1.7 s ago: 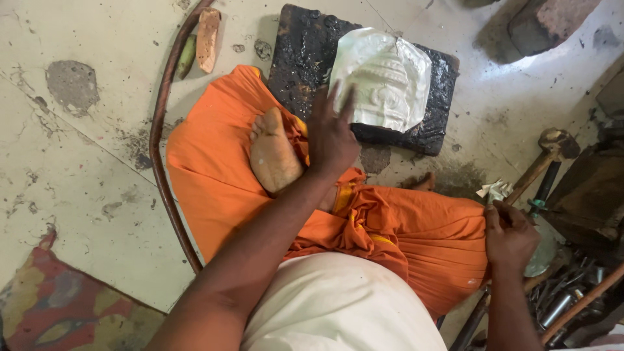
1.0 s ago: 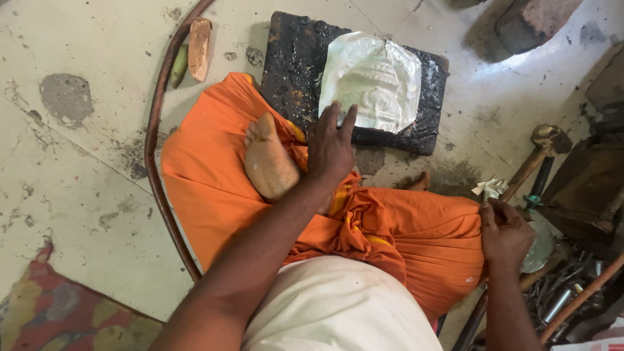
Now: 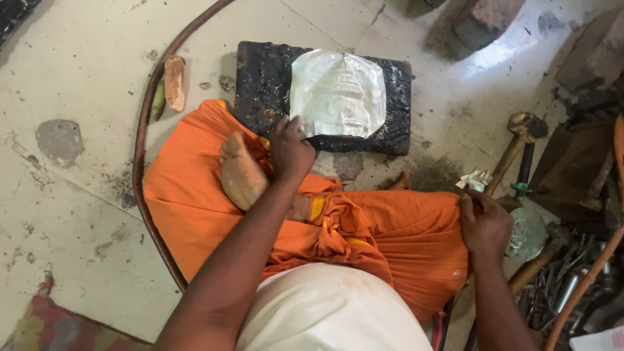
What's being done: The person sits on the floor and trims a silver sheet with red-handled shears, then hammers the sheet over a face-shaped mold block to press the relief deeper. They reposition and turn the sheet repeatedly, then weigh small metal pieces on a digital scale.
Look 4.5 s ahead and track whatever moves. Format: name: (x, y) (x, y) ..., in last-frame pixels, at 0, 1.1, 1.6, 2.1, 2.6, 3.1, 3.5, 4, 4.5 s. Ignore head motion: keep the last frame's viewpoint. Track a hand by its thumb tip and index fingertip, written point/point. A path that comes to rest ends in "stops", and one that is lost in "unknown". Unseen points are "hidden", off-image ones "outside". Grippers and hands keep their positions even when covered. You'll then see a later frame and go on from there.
embossed silver sheet: (337, 95) (332, 94) (331, 88) (346, 47) (333, 90) (335, 90) (331, 95) (331, 92) (352, 79)
left hand: (305, 145)/(297, 116) (323, 127)/(347, 116) (321, 117)/(342, 107) (322, 42)/(335, 39) (322, 140)/(339, 114) (321, 148)/(339, 111) (288, 123)/(273, 98) (298, 96)/(296, 92) (299, 110)/(294, 93)
right hand: (465, 195)/(471, 190) (453, 195)/(461, 191) stops

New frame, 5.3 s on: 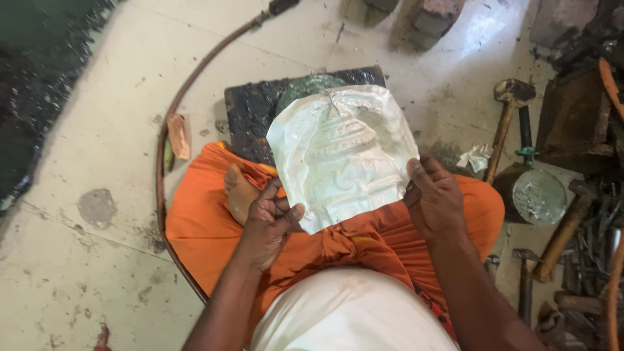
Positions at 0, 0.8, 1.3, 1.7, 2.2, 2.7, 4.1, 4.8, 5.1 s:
embossed silver sheet: (342, 156) (345, 172) (341, 176) (340, 183) (339, 186) (337, 184) (352, 204) (312, 179) (342, 180)
left hand: (302, 208)/(297, 178) (299, 217)/(302, 208) (295, 222)/(289, 225) (294, 221)/(291, 222) (296, 227)/(286, 231) (290, 225)/(290, 224) (276, 212)/(281, 211) (236, 150)/(234, 150) (331, 124)/(333, 131)
right hand: (414, 162)/(405, 151) (413, 185)/(409, 175) (413, 187)/(407, 175) (410, 188)/(404, 177) (408, 190)/(402, 182) (405, 194)/(400, 186) (406, 197)/(407, 182) (439, 197)/(431, 156) (374, 196)/(369, 154)

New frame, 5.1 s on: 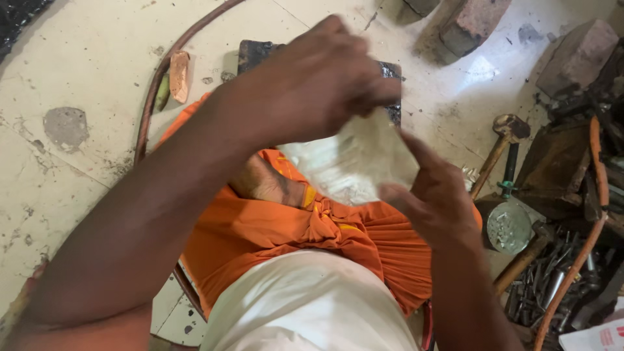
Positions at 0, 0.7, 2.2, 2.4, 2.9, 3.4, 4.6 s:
embossed silver sheet: (353, 161) (342, 114) (353, 122) (353, 121) (351, 119) (358, 119) (349, 117)
left hand: (358, 101)/(358, 108) (307, 139)/(299, 111) (312, 153)/(298, 119) (313, 154)/(299, 117) (313, 156)/(297, 116) (315, 170)/(293, 122) (296, 158)/(295, 124)
right hand: (382, 184)/(385, 142) (394, 145)/(394, 128) (394, 162)/(390, 148) (395, 162)/(390, 148) (394, 164)/(392, 148) (402, 168)/(397, 159) (398, 167)/(382, 153)

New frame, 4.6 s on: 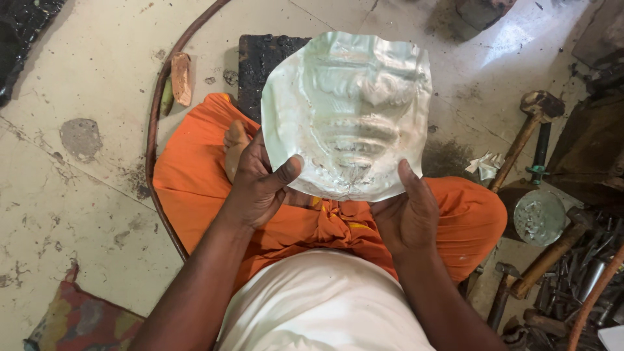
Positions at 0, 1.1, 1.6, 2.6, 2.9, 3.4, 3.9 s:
embossed silver sheet: (347, 116) (489, 81) (477, 77) stops
black block with green face mold: (267, 63) (267, 63) (267, 63) (325, 87) (329, 89) (304, 76) (181, 3)
gas torch with brown hose: (185, 37) (185, 37) (185, 37) (185, 37) outside (80, 33) (49, 20)
small wooden wedge: (181, 79) (181, 79) (181, 79) (181, 79) (175, 67) (30, 137) (46, 163)
left hand: (296, 160)/(296, 123) (284, 176)/(283, 162) (291, 173)/(290, 162) (213, 90)/(169, 47) (195, 93)/(193, 63) (65, 151)/(35, 127) (63, 171)/(19, 149)
right hand: (409, 162)/(391, 147) (494, 111)/(497, 105) (482, 107)/(478, 107) (400, 150)/(421, 132) (405, 151)/(435, 122) (380, 122)/(403, 93) outside

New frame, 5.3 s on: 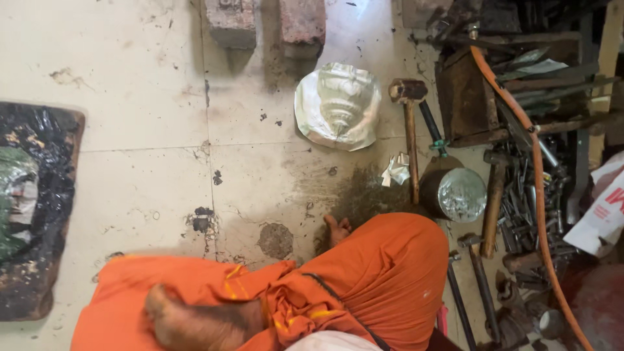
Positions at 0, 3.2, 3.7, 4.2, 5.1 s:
pocket digital scale: hidden outside outside outside (360, 249)
right hand: (399, 272)/(400, 259) outside outside outside (361, 282)/(365, 255)

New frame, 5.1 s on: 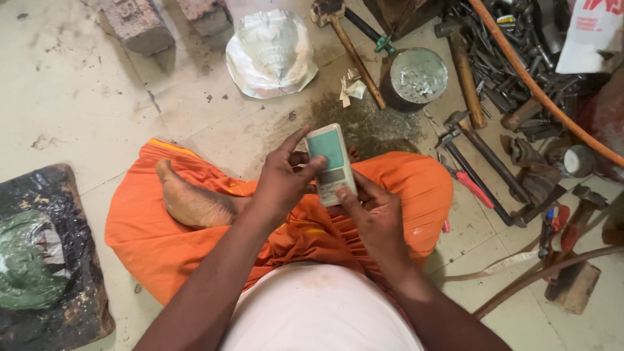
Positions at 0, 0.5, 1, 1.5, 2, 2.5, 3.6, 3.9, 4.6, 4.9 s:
pocket digital scale: (331, 164) (323, 164) (359, 121) (428, 79) stops
left hand: (321, 160)/(310, 129) (333, 170)/(312, 122) (331, 114)/(341, 119) (414, 42)/(410, 42) (403, 53)/(393, 51) (283, 139)/(279, 129) (250, 194)/(244, 182) stops
right hand: (341, 190)/(340, 168) (344, 184)/(330, 173) (380, 133)/(367, 134) (438, 88)/(428, 86) (431, 97)/(438, 90) (444, 102)/(453, 79) (450, 92)/(454, 59) (448, 111)/(436, 93) (432, 111)/(423, 95) (413, 102)/(464, 70)

